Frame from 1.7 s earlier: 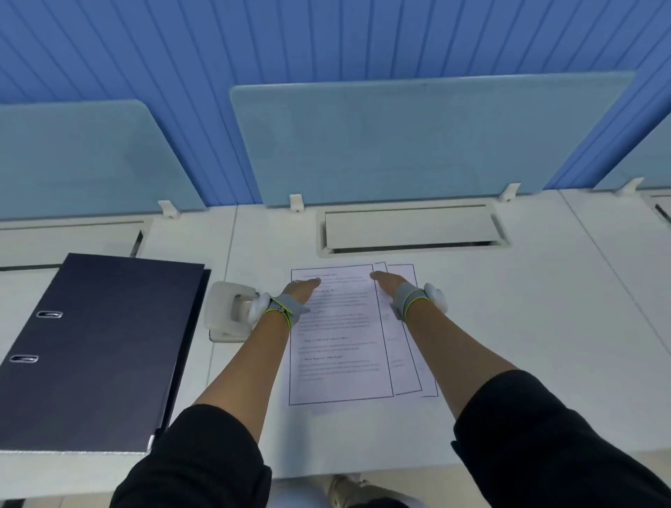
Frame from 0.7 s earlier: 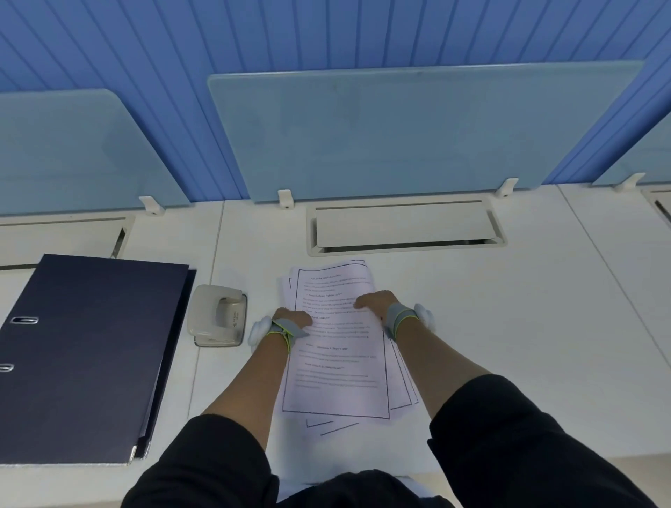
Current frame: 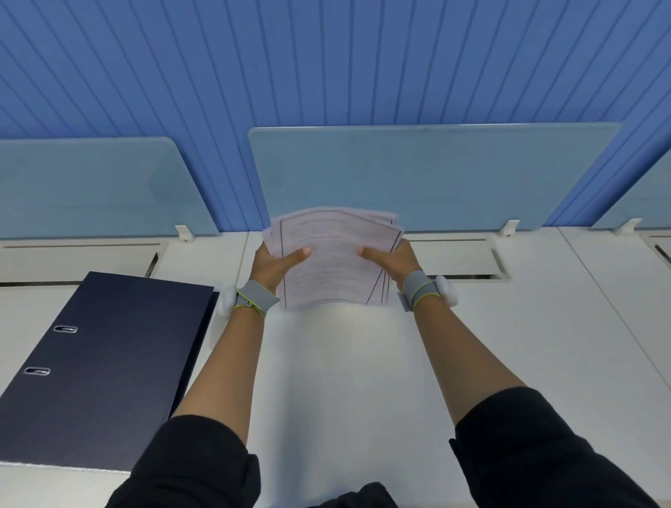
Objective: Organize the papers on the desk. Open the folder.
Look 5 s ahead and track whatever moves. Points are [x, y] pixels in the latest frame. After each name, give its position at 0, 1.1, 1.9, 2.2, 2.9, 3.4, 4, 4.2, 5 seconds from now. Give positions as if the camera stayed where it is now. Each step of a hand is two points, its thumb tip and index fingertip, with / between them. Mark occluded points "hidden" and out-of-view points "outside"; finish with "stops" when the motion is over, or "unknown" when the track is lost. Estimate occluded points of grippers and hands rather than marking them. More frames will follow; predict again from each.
stack of printed white papers: [334, 259] [331, 267] [292, 342] [293, 344] [311, 353] [345, 369] [335, 357] stops
dark navy lever arch folder: [113, 367] [113, 367] [113, 367] [113, 367] [113, 367] [113, 367] [113, 367] [113, 367] [105, 353]
left hand: [312, 253]/[299, 235] [306, 272]/[295, 267] [240, 295]/[226, 299] [251, 299]/[224, 303] [275, 334]/[252, 299] [318, 396]/[314, 345] [192, 352]/[186, 324] [98, 409]/[102, 353] outside/[1, 393]
right hand: [360, 250]/[368, 241] [362, 274]/[363, 270] [319, 334]/[336, 327] [319, 338]/[329, 337] [344, 341]/[354, 337] [373, 358]/[390, 348] [260, 334]/[275, 305] [196, 341]/[208, 313] [176, 308]/[184, 323]

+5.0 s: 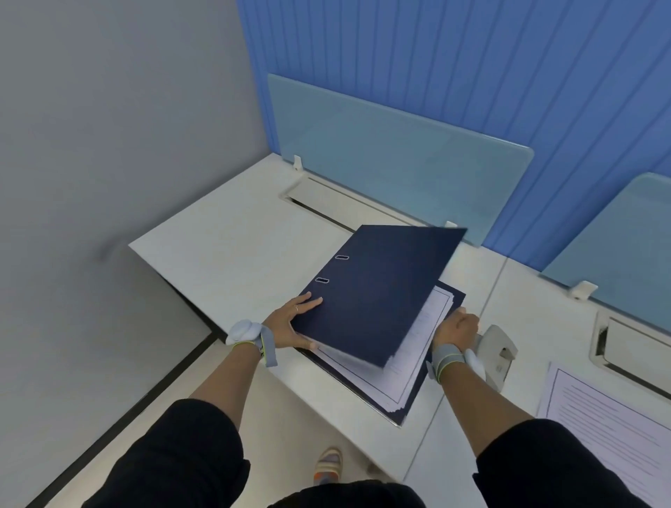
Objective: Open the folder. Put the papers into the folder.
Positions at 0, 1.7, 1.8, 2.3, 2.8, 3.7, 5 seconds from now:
stack of printed white papers: [613, 440] [613, 440] [613, 440] [613, 440] [605, 481] [618, 444] [392, 313]
dark navy lever arch folder: [377, 306] [314, 289] stops
left hand: [317, 347]/[322, 298] [367, 284]/[360, 288] [391, 285]/[376, 294] [566, 432]/[558, 413] [560, 493]/[572, 445] [559, 405]/[553, 384] [360, 282]/[355, 281]
right hand: [465, 309]/[455, 322] [389, 320]/[393, 317] [414, 312]/[414, 310] [606, 425]/[617, 419] [640, 495]/outside [659, 462]/[665, 459] [424, 320]/[432, 317]

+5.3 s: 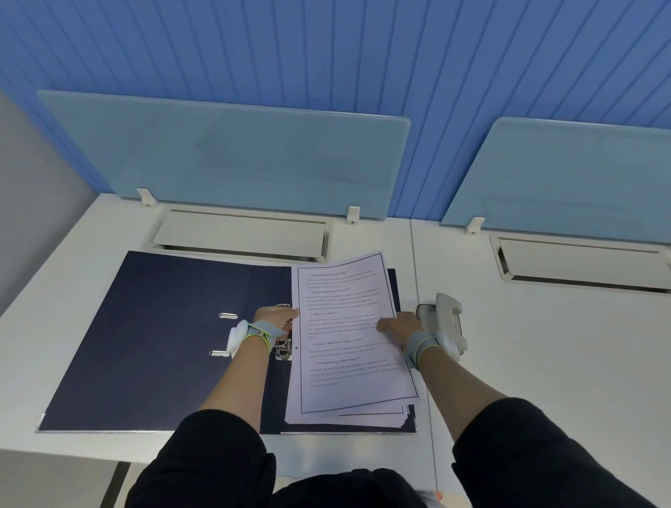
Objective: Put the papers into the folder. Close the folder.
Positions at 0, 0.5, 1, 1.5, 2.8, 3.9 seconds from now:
stack of printed white papers: [349, 335] [346, 344] [344, 343] [344, 345] [343, 347] [372, 362]
dark navy lever arch folder: [243, 340] [243, 340] [243, 340] [243, 340] [243, 340] [315, 314]
left hand: [298, 315]/[297, 315] [283, 319]/[271, 346] [297, 348]/[290, 353] [294, 353]/[292, 355] [288, 369]/[280, 392] [286, 364]/[269, 344]
right hand: [379, 327]/[390, 320] [374, 332]/[384, 323] [373, 333]/[384, 321] [373, 336]/[386, 324] [350, 361]/[344, 333] [345, 320]/[337, 331]

